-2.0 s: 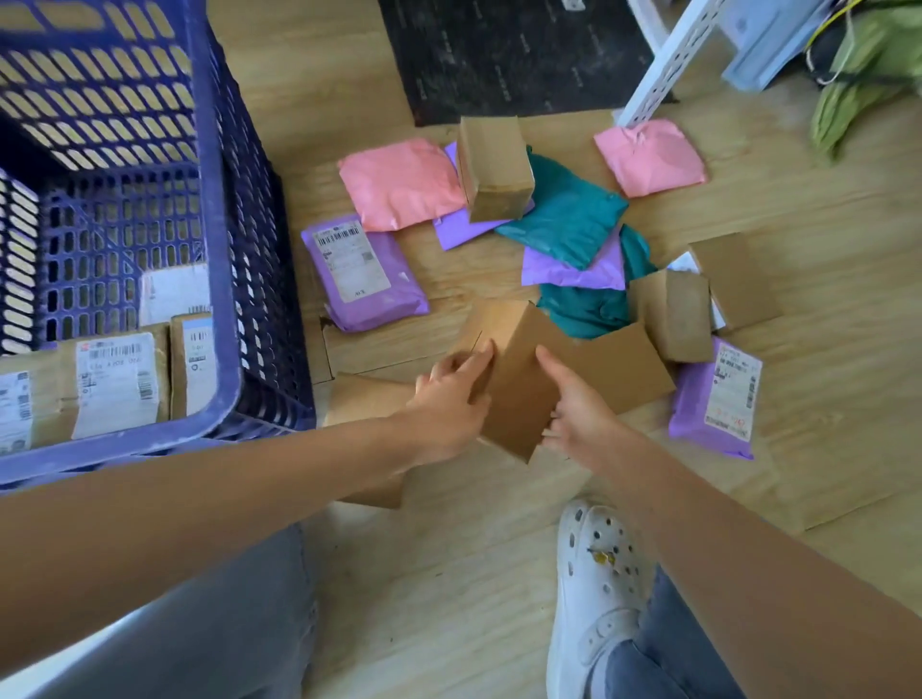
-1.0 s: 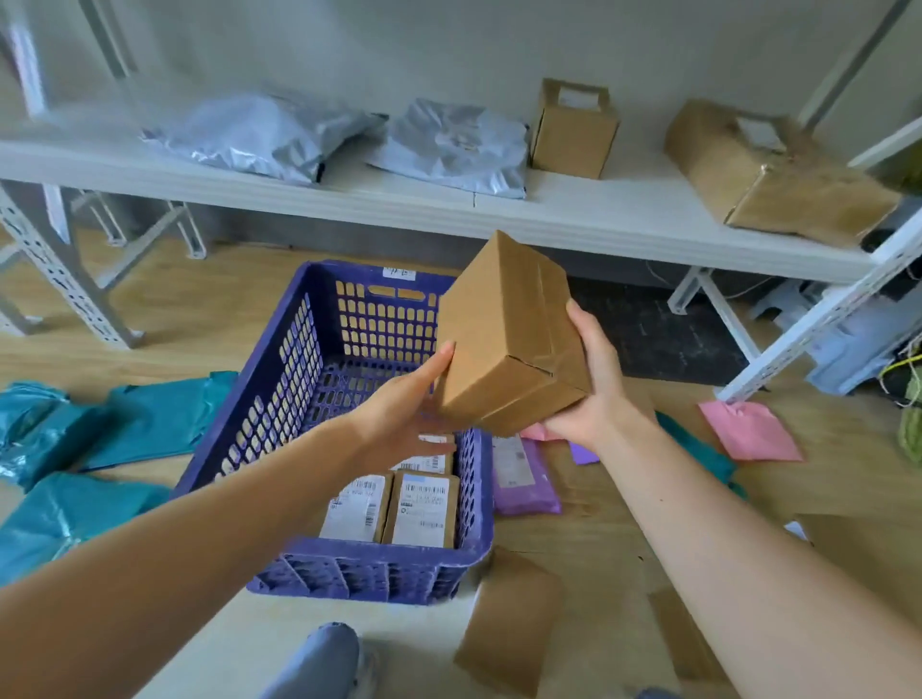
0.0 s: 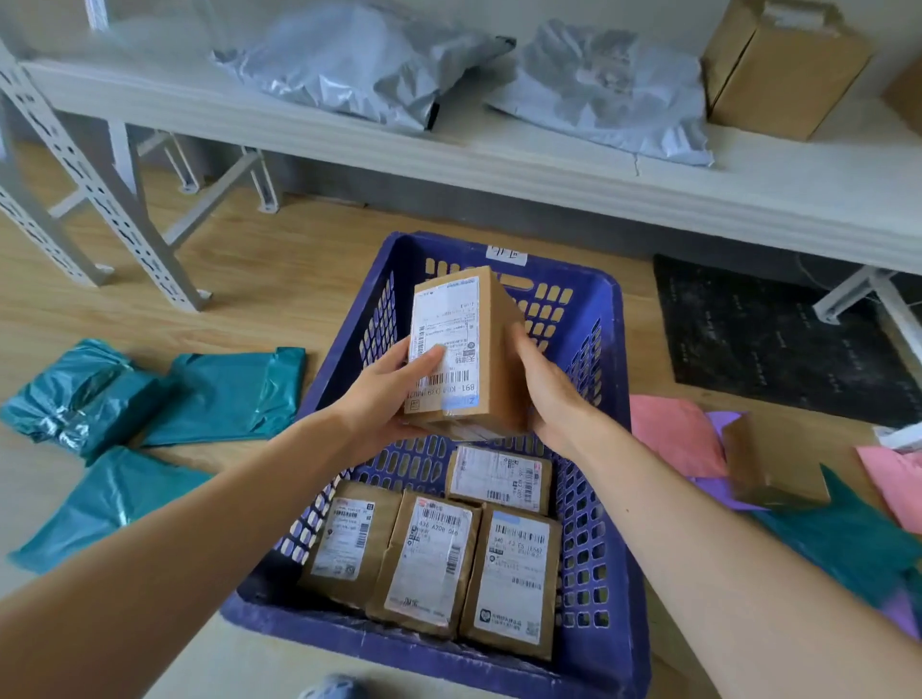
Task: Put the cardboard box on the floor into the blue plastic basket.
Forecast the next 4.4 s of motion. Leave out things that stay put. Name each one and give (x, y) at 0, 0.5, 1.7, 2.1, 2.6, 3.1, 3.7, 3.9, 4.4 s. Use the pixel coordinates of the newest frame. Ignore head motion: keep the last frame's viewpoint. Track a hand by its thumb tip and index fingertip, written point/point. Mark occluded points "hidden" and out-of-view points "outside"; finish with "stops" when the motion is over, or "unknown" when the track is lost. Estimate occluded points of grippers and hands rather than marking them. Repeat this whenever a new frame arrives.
brown cardboard box with white label: (464, 353) (463, 427) (431, 436) stops
left hand: (443, 353)/(448, 341) (456, 423)/(479, 326) (418, 440)/(417, 421) (443, 396)/(432, 358) (756, 459)/(748, 409) outside/(909, 633) outside outside outside
right hand: (508, 322)/(493, 338) (466, 441)/(475, 372) (443, 451)/(453, 432) (477, 414)/(494, 391) (822, 508)/(819, 468) outside outside outside outside

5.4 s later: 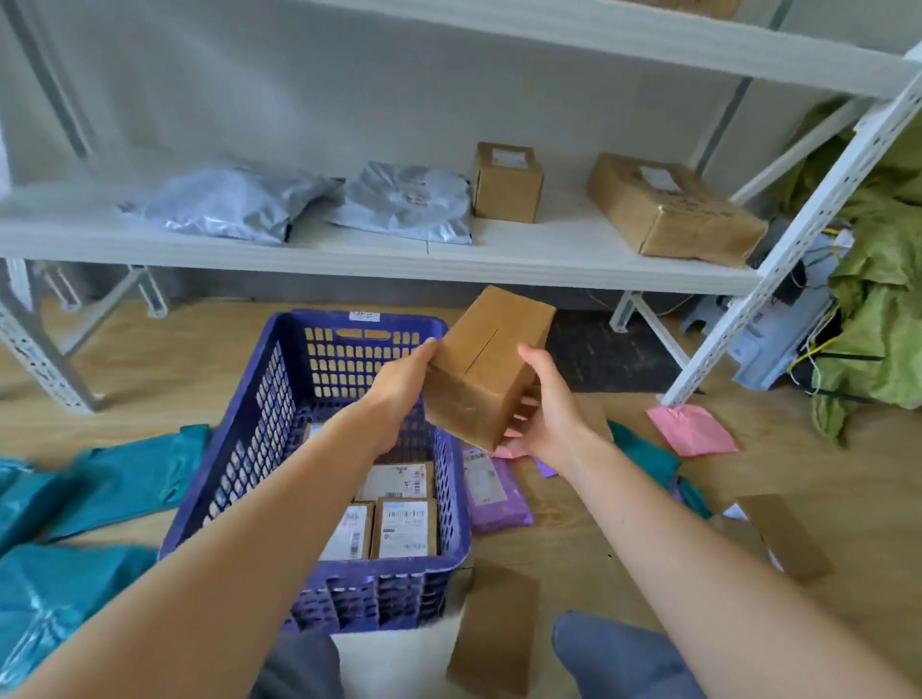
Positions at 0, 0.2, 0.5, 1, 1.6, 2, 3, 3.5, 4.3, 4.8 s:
brown cardboard box with white label: (487, 366) (441, 376) (408, 373) (395, 378) (399, 421) (401, 356) (388, 377) (385, 403) (391, 409) hidden
left hand: (430, 342)/(422, 362) (385, 353)/(398, 397) (379, 371)/(370, 379) (371, 370)/(339, 342) (368, 456)/(397, 367) (400, 390)/(360, 347) (382, 387)/(377, 390) (367, 415)/(361, 397) (376, 412)/(381, 386) (552, 355)/(563, 326)
right hand: (511, 346)/(499, 381) (479, 356)/(448, 383) (462, 374)/(464, 360) (404, 387)/(419, 363) (418, 457)/(409, 364) (433, 384)/(485, 340) (405, 391)/(412, 378) (409, 416)/(410, 406) (411, 398)/(417, 382) (602, 356)/(609, 330)

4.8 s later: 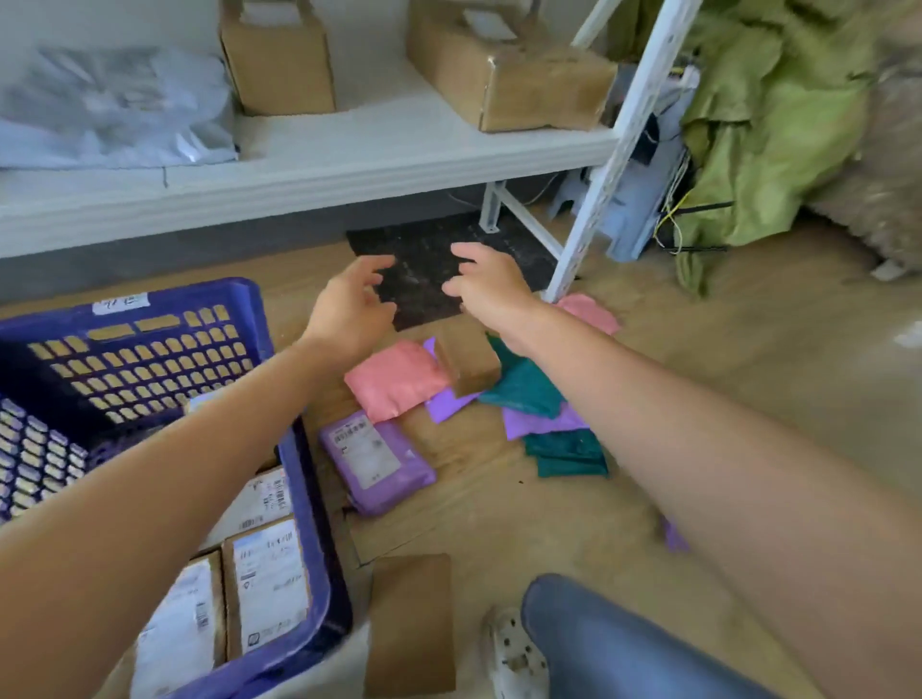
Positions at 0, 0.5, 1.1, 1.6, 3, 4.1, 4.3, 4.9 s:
purple parcel with white label and red writing: (674, 536) (674, 536) (677, 504) (672, 509) (404, 284) (152, 377) (158, 396) (179, 410)
left hand: (384, 303)/(391, 258) (637, 383)/(646, 347) (680, 518)/(686, 508) (696, 541)/(693, 519) (330, 360)/(350, 313) (78, 423)/(75, 410) (88, 430)/(81, 418) (120, 443)/(117, 434)
right hand: (448, 289)/(452, 247) (743, 387)/(738, 359) (742, 526)/(740, 504) (720, 537)/(715, 523) (435, 335)/(436, 277) (164, 412)/(161, 369) (168, 426)/(168, 386) (183, 430)/(175, 409)

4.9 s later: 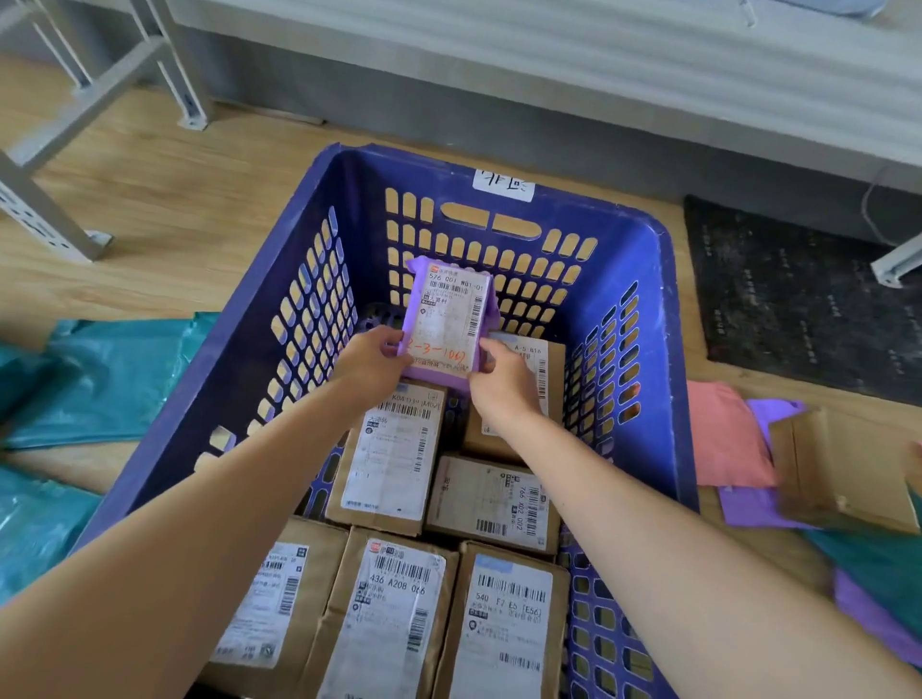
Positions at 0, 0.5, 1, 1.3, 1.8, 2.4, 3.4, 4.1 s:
purple parcel with white label and red writing: (447, 323) (452, 303) (460, 352) (477, 381) (513, 433) (491, 493) (492, 491) (508, 506)
left hand: (410, 350)/(406, 333) (421, 321)/(406, 322) (473, 417)/(416, 322) (448, 370)/(378, 306) (459, 422)/(449, 394) (438, 497)/(450, 418) (464, 510)/(480, 443) (822, 495)/(884, 431)
right hand: (471, 370)/(470, 337) (472, 350)/(489, 314) (494, 367)/(522, 332) (510, 395)/(540, 350) (545, 381)/(594, 339) (500, 469)/(535, 427) (516, 523)/(511, 427) (869, 506)/(874, 411)

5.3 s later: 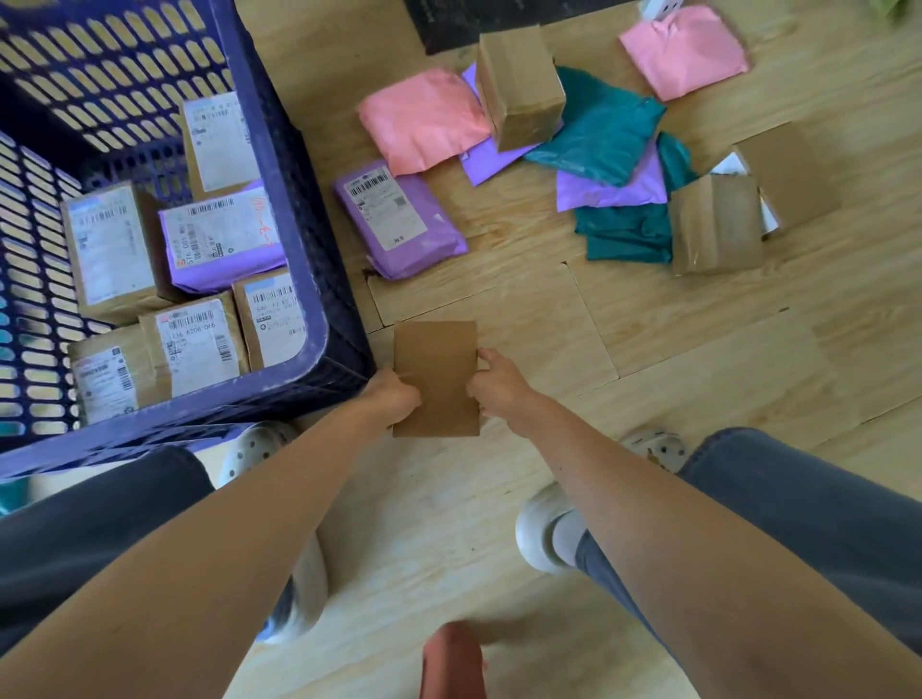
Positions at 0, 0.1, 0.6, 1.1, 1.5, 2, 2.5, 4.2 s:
brown cardboard box with white label: (435, 378) (442, 375) (520, 277) (240, 17) outside outside (54, 87) (63, 123)
left hand: (419, 397)/(403, 378) (422, 391)/(411, 374) (478, 304)/(472, 250) (288, 163)/outside outside outside (46, 142)/outside outside
right hand: (471, 387)/(467, 357) (475, 382)/(472, 355) (552, 206)/(578, 234) outside outside (10, 111)/outside (121, 133)/(63, 26) outside

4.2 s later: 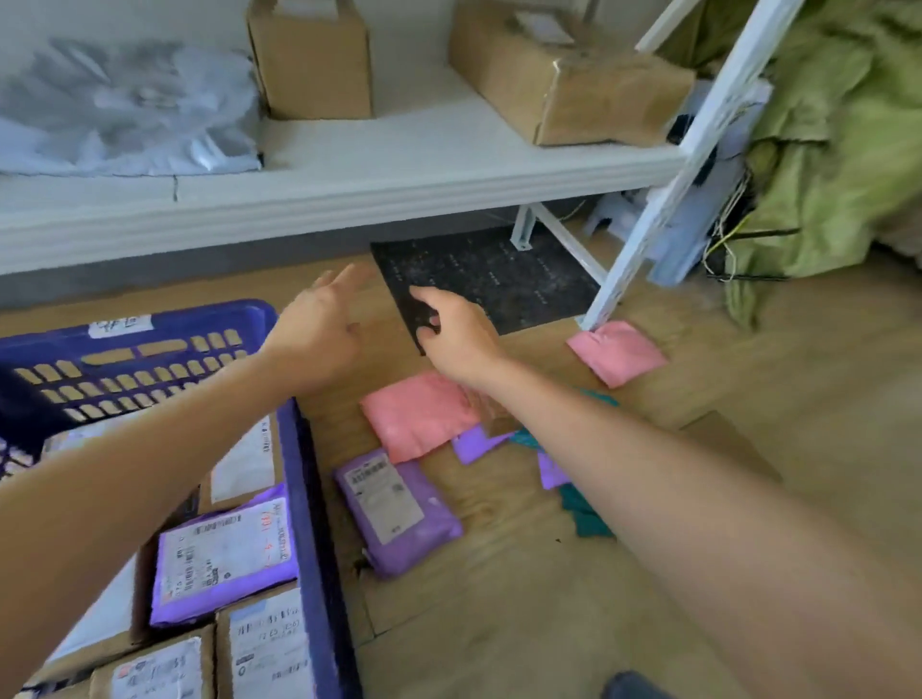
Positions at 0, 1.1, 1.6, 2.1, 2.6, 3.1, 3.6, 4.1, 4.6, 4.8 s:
small taped cardboard box with white label: hidden (683, 493) (685, 477) (610, 352) (266, 358) outside (51, 533) (63, 523) (2, 558) outside
left hand: (347, 326)/(372, 264) (658, 521)/(661, 503) (671, 491)/(660, 476) (578, 332)/(582, 351) (258, 382)/(235, 368) outside outside/(28, 532) outside/(53, 561) outside/(29, 570) outside/(42, 578)
right hand: (424, 332)/(414, 290) (677, 525)/(722, 492) (698, 490)/(720, 471) (643, 362)/(620, 368) (345, 373)/(332, 330) (61, 448)/(102, 471) (111, 514)/(126, 528) (106, 508)/(131, 509) (32, 535)/(88, 518) outside/(91, 504)

